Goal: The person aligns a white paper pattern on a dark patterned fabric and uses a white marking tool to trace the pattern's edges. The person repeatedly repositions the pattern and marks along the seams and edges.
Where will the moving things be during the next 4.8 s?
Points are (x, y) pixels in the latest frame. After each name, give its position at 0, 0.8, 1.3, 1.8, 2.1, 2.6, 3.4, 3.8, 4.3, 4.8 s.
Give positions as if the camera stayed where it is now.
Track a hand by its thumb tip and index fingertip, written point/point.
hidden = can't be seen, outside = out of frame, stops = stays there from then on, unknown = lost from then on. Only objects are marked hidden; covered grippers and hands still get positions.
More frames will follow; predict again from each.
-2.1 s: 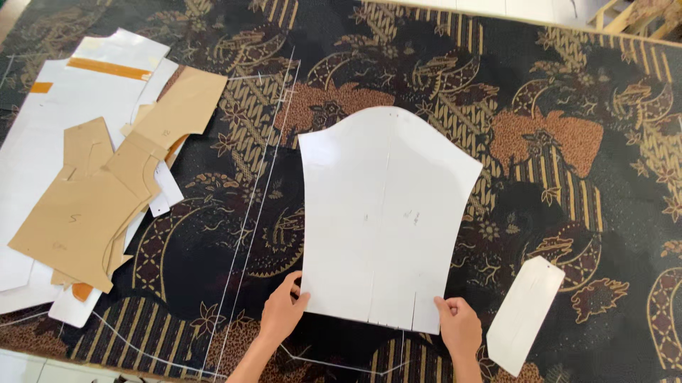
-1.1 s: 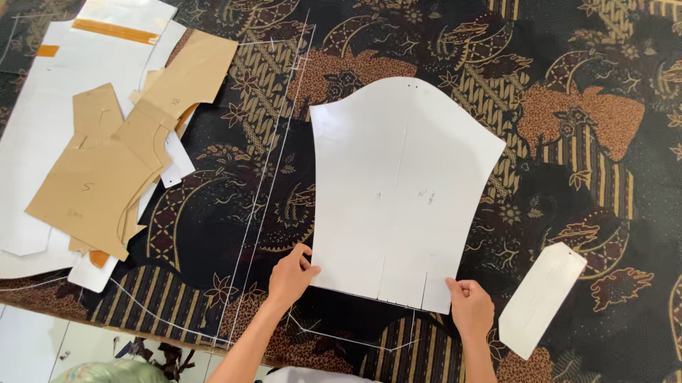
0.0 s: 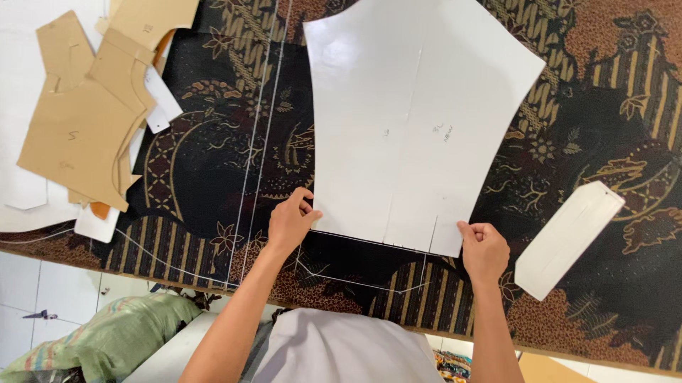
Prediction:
large white sleeve pattern: (410, 112) (410, 112) (409, 117) (409, 116) (409, 116) (412, 113) (406, 128) stops
white tailor's chalk: hidden hidden hidden hidden hidden hidden (481, 255) (474, 289) (414, 262) (434, 252)
left hand: (319, 213)/(312, 201) (319, 215)/(312, 202) (322, 222)/(321, 195) (321, 221)/(321, 195) (321, 221)/(321, 194) (322, 216)/(322, 190) (385, 227)/(392, 203) (396, 234)/(407, 208) stops
right hand: (462, 221)/(467, 232) (461, 223)/(467, 234) (463, 228)/(467, 238) (462, 227)/(468, 237) (461, 227)/(467, 237) (461, 223)/(468, 231) (479, 254)/(483, 242) (473, 289)/(472, 284) (420, 272)/(418, 262) (401, 263)/(395, 252)

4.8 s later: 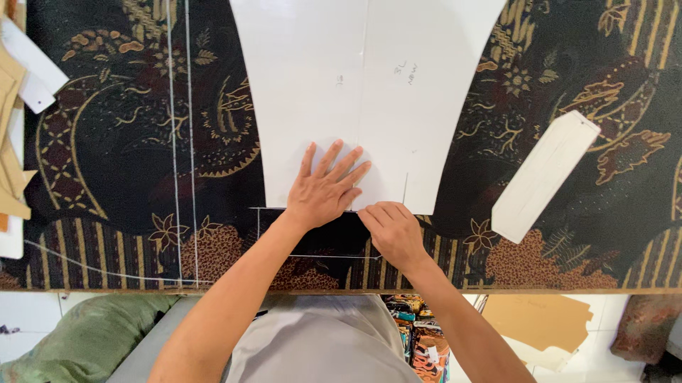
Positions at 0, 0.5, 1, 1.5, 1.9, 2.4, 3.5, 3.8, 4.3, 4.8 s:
white tailor's chalk: (405, 205) (426, 190) (446, 175) (434, 246) (436, 199) (456, 134) outside outside hidden hidden
left hand: (360, 189)/(368, 163) (358, 193)/(366, 167) (407, 212)/(418, 184) (407, 216)/(417, 188) (406, 169)/(417, 139) (406, 175)/(417, 143) outside outside outside outside
right hand: (371, 222)/(363, 212) (473, 229)/(467, 218) (441, 170)/(447, 164) (432, 245)/(434, 240) (434, 199)/(437, 196) (453, 125)/(455, 127) outside outside outside outside

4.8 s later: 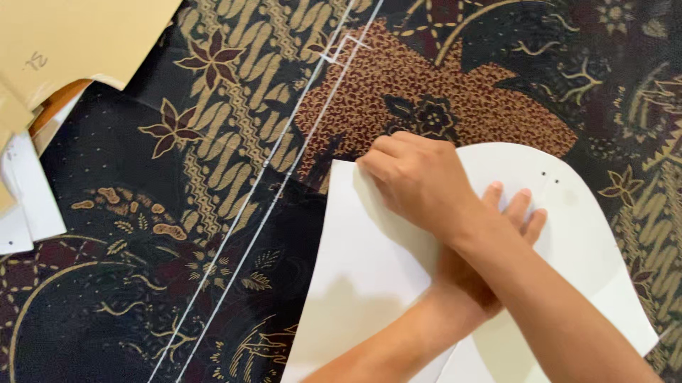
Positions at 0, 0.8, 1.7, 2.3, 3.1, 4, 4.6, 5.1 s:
white tailor's chalk: hidden hidden hidden hidden outside (360, 227) (365, 322) (311, 367)
left hand: (526, 258)/(534, 212) (528, 264)/(535, 228) (516, 279)/(532, 244) (481, 306)/(486, 298) outside outside (314, 351)/(330, 334) (332, 330)/(342, 290)
right hand: (371, 169)/(372, 171) (470, 174)/(455, 162) (626, 302)/(627, 296) outside outside/(313, 367) (353, 223)/(365, 214) (376, 322)/(374, 317) (309, 378)/(315, 370)

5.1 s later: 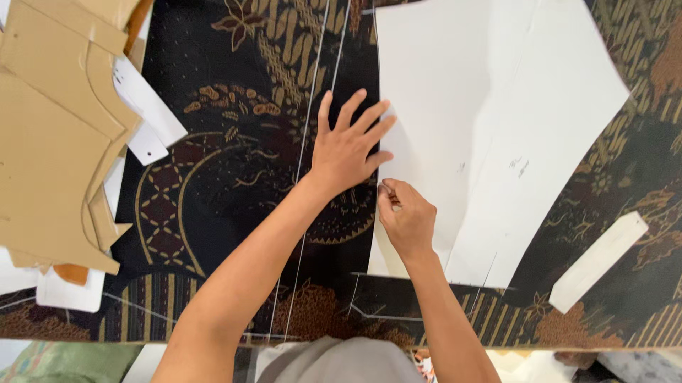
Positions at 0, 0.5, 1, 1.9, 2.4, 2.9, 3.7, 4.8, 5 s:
white tailor's chalk: (382, 186) (377, 305) (483, 301) (450, 317) (447, 339) (444, 364) (492, 254) (464, 282) (461, 281)
left hand: (390, 154)/(391, 119) (382, 156)/(385, 124) (445, 286)/(455, 270) (441, 271)/(447, 246) unknown
right hand: (383, 193)/(385, 187) (379, 309)/(384, 297) (486, 305)/(487, 300) (453, 317)/(450, 309) unknown

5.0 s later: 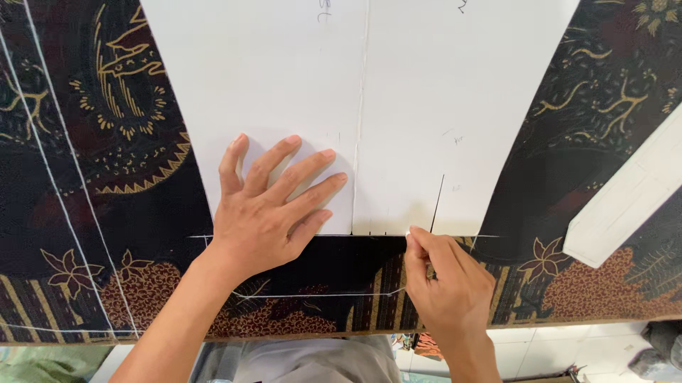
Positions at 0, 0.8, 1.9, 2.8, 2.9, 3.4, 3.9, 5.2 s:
small white cuff pattern: (636, 183) (636, 183) (636, 183) (636, 183) (636, 183) (642, 170) (662, 263) outside
white tailor's chalk: (409, 233) (384, 240) (357, 326) hidden hidden hidden hidden hidden
left hand: (328, 211)/(340, 180) (330, 208)/(344, 179) (327, 204)/(344, 176) (441, 233)/(439, 204) (509, 242)/(498, 205) (608, 206)/(578, 170) (676, 316)/(659, 287) (651, 296)/(656, 289)
right hand: (412, 239)/(417, 230) (388, 241)/(392, 232) (366, 323)/(364, 318) (415, 375)/outside (431, 369)/outside (558, 362)/(541, 373) outside/(666, 322) outside

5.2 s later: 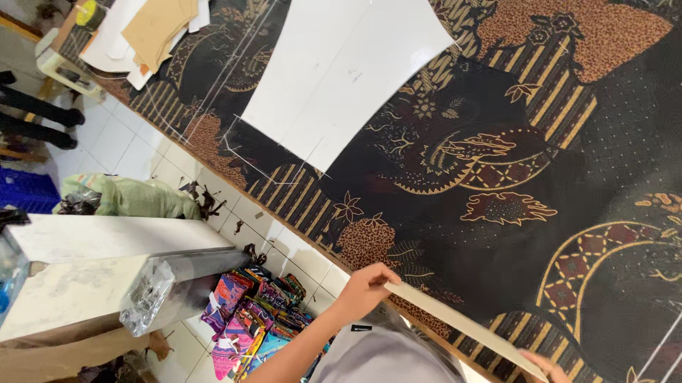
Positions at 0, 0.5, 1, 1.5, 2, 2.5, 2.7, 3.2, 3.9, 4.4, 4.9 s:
small white cuff pattern: (467, 329) (465, 319) (463, 314) (450, 325) (466, 310) (473, 299) (473, 299) (457, 309) (467, 307) stops
left hand: (395, 286)/(398, 281) (401, 278)/(404, 273) (402, 278)/(403, 273) (388, 291)/(393, 284) (412, 282)/(410, 279) (418, 263)/(414, 255) (416, 263)/(413, 254) (400, 280)/(398, 272) (409, 278)/(407, 269) (411, 275)/(408, 266) (412, 272)/(407, 266)
right hand: (514, 328)/(519, 327) (517, 340)/(521, 327) (521, 347)/(525, 336) (523, 379)/(522, 366) (536, 362)/(534, 363) (522, 336)/(524, 343) (521, 338)/(524, 347) (518, 360)/(524, 370) (528, 360)/(534, 371) (530, 358)/(534, 369) (531, 355)/(536, 367)

